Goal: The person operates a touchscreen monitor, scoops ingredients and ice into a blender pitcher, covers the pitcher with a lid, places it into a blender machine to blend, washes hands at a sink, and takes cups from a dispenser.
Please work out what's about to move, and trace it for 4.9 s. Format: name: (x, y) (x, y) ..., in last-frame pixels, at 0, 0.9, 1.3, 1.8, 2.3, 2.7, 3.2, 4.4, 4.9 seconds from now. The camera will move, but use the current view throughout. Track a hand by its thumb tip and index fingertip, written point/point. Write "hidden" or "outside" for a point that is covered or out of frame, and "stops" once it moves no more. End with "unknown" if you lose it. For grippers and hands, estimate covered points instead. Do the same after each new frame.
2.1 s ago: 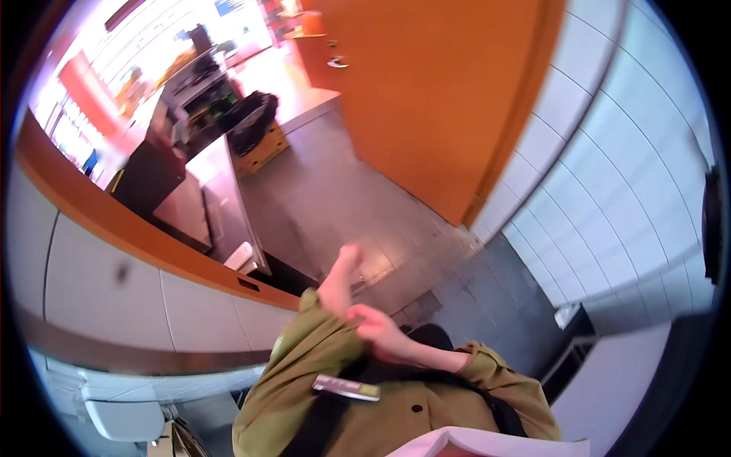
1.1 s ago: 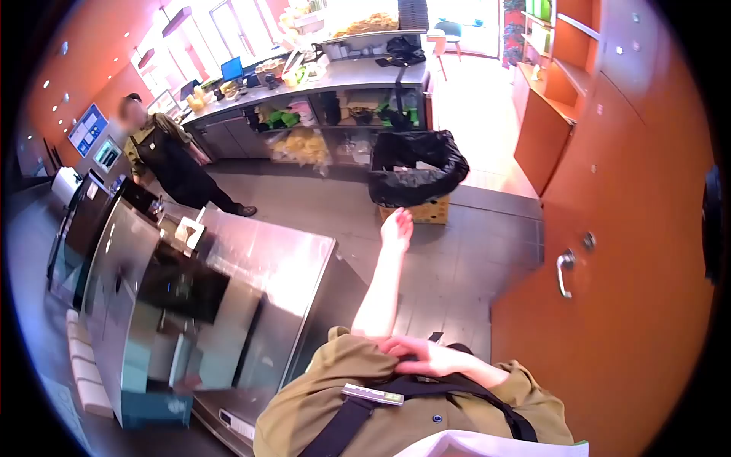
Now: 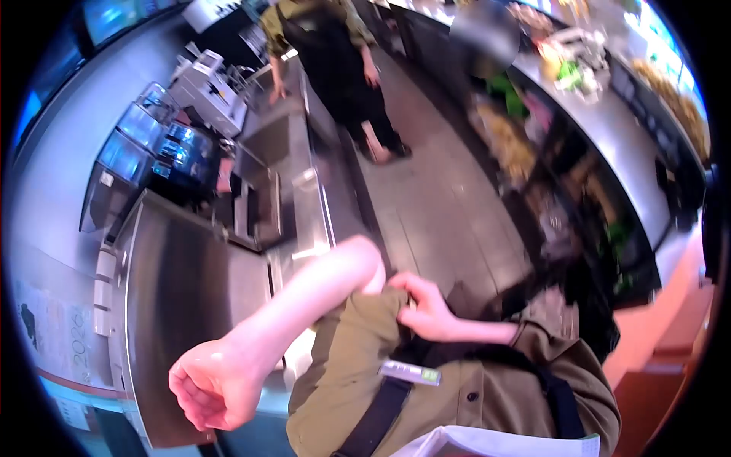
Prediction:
left hand: (168, 429)/(166, 433) outside outside outside outside outside outside outside outside
right hand: (395, 314)/(385, 294) (401, 62)/(392, 69) (407, 30)/(400, 32) (417, 25)/(406, 27) (386, 23)/(382, 19) (388, 12)/(382, 11) outside outside outside

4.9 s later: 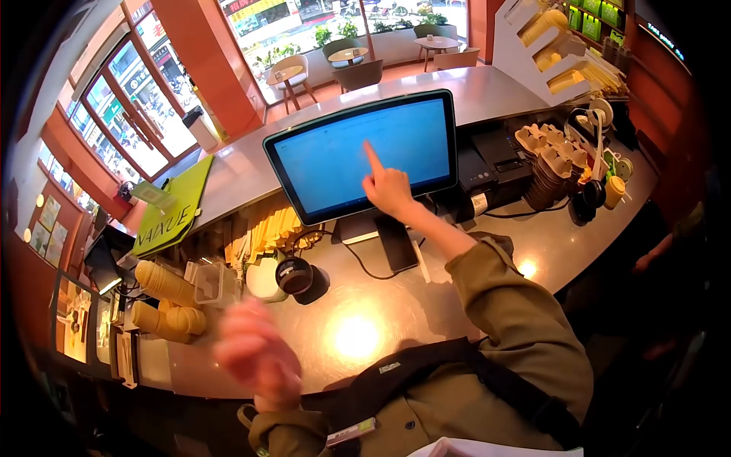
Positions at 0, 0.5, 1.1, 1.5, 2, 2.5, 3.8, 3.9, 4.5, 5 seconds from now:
left hand: (278, 370)/(263, 347) (461, 440)/(491, 434) (438, 451)/(457, 447) outside outside (353, 380)/(338, 363) outside outside unknown
right hand: (367, 180)/(368, 148) (380, 206)/(384, 178) (358, 191)/(361, 160) (339, 167)/(339, 134) (367, 249)/(362, 235) (397, 317)/(390, 313) outside outside unknown

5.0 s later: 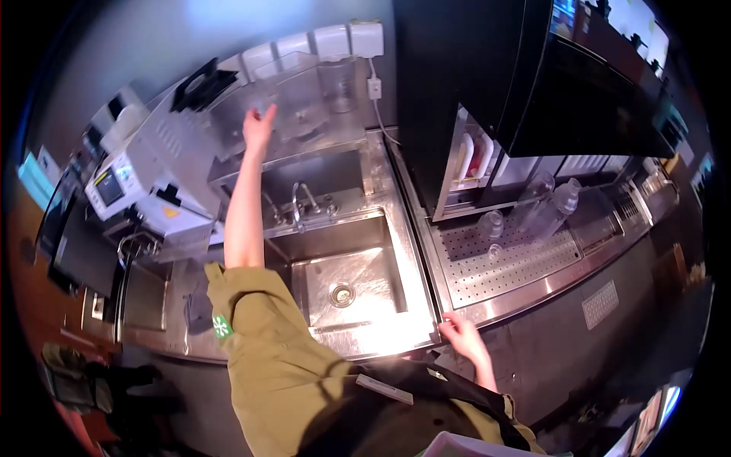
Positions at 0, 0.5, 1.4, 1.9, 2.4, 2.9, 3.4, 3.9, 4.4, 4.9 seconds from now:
clear square blender pitcher: (265, 107) (317, 123) (649, 287) (697, 231) (698, 206) (678, 181) (670, 180) (673, 177) stops
left hand: (274, 108)/(262, 113) (257, 140)/(253, 147) (597, 297)/(595, 294) (668, 233)/(668, 231) (676, 213)/(675, 212) (670, 205)/(669, 203) stops
right hand: (443, 328)/(444, 319) (490, 318)/(488, 316) (627, 316)/(623, 313) (625, 385)/(623, 387) (668, 275)/(667, 278) (654, 177)/(651, 170) (640, 167)/(640, 165) (648, 167)/(648, 165) (646, 172)/(645, 170) (643, 172)/(642, 173)

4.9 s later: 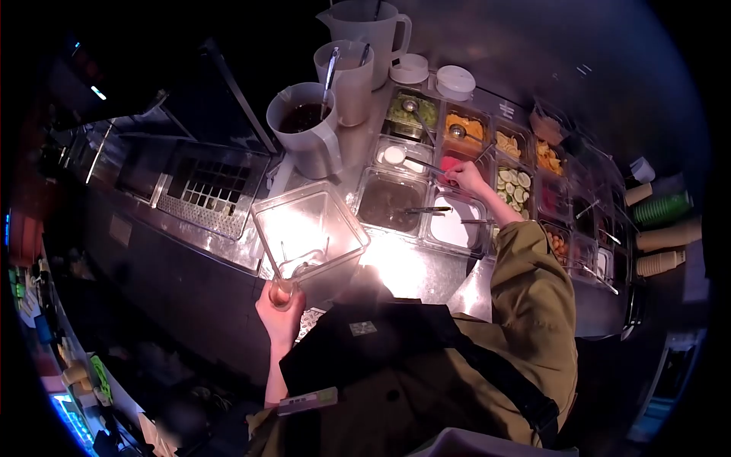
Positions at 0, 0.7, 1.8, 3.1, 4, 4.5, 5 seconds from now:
clear square blender pitcher: (311, 238) (315, 235) (373, 213) (394, 203) (381, 199) (370, 190) (287, 215)
long metal measuring spoon coated in white: (419, 162) (433, 140) (427, 163) (432, 148) (401, 190) (430, 149) (425, 165)
left hand: (300, 292)/(291, 294) (304, 286)/(289, 296) (353, 222)/(334, 216) (369, 196)/(356, 198) (327, 245)/(327, 240) (323, 224)/(324, 211) (250, 269)/(243, 268)
right hand: (448, 175)/(447, 177) (466, 158)/(463, 161) (458, 173)/(459, 177) (466, 157)/(471, 159) (480, 198)/(475, 186) (493, 177)/(485, 176) (460, 172)/(459, 167)

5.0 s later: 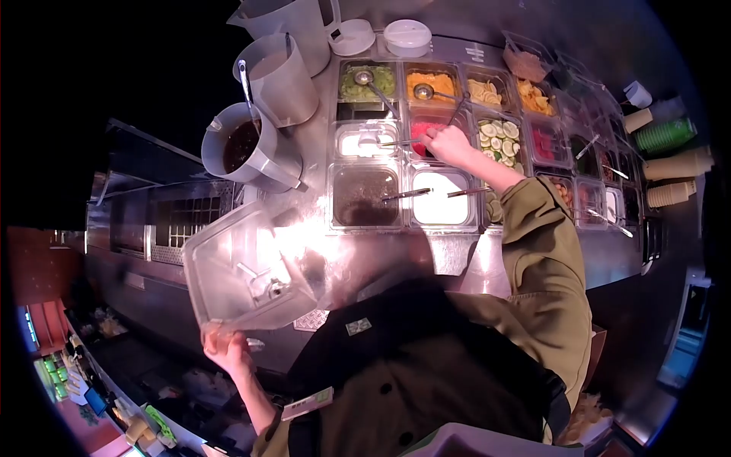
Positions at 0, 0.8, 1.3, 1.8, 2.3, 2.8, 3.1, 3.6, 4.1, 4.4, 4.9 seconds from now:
clear square blender pitcher: (246, 270) (174, 257) (176, 250) stops
small clear ice cube: hidden (303, 299) (303, 299) (303, 299) (303, 299) (325, 247) (320, 251) (327, 251) (334, 249) stops
left hand: (231, 331)/(226, 328) (177, 280)/(183, 291) (185, 273)/(191, 283) (188, 289)/(175, 301) (256, 261)/(242, 255) (334, 254)/(327, 240) (331, 260)/(322, 246) (338, 262)/(329, 246) (341, 263)/(334, 248) stops
right hand: (431, 145)/(430, 139) (454, 205)/(453, 198) (403, 278)/(401, 271) (395, 280)/(393, 276) (387, 286)/(391, 291) (388, 289)/(389, 288) (386, 291)/(389, 293) (380, 290)/(380, 286) (379, 289)/(381, 288) (378, 287)/(377, 284) (375, 285)/(373, 281)

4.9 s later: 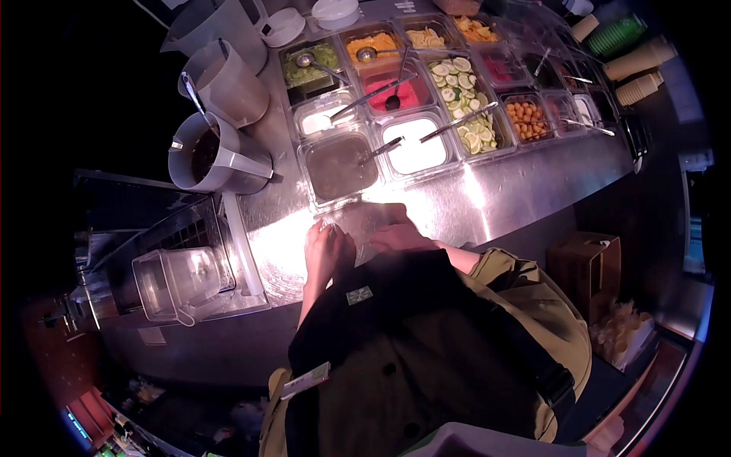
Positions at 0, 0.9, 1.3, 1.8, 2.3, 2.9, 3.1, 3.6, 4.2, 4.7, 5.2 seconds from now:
small metal ladle with a round bowl: (321, 69) (321, 69) (323, 68) (330, 55) stops
small clear ice cube: (328, 228) (327, 226) hidden hidden hidden (326, 250) (330, 263) (334, 271) hidden hidden hidden
left hand: (339, 239)/(330, 227) (341, 240)/(334, 233) (333, 236)/(330, 231) (323, 222)/(322, 217) (329, 226)/(326, 221) (344, 256)/(322, 233) (347, 268)/(327, 248) (347, 277)/(335, 262) (346, 179)/(342, 171) (381, 122)/(380, 116) (390, 116)/(385, 113)
right hand: (377, 247)/(374, 244) (356, 148)/(354, 143) (344, 81)/(352, 77) (368, 45)/(369, 45) (374, 155)/(372, 148) (388, 278)/(386, 272) (383, 282)/(380, 275) (401, 267)/(400, 264) (457, 156)/(462, 154) (447, 151)/(456, 149) (455, 145)/(456, 146)

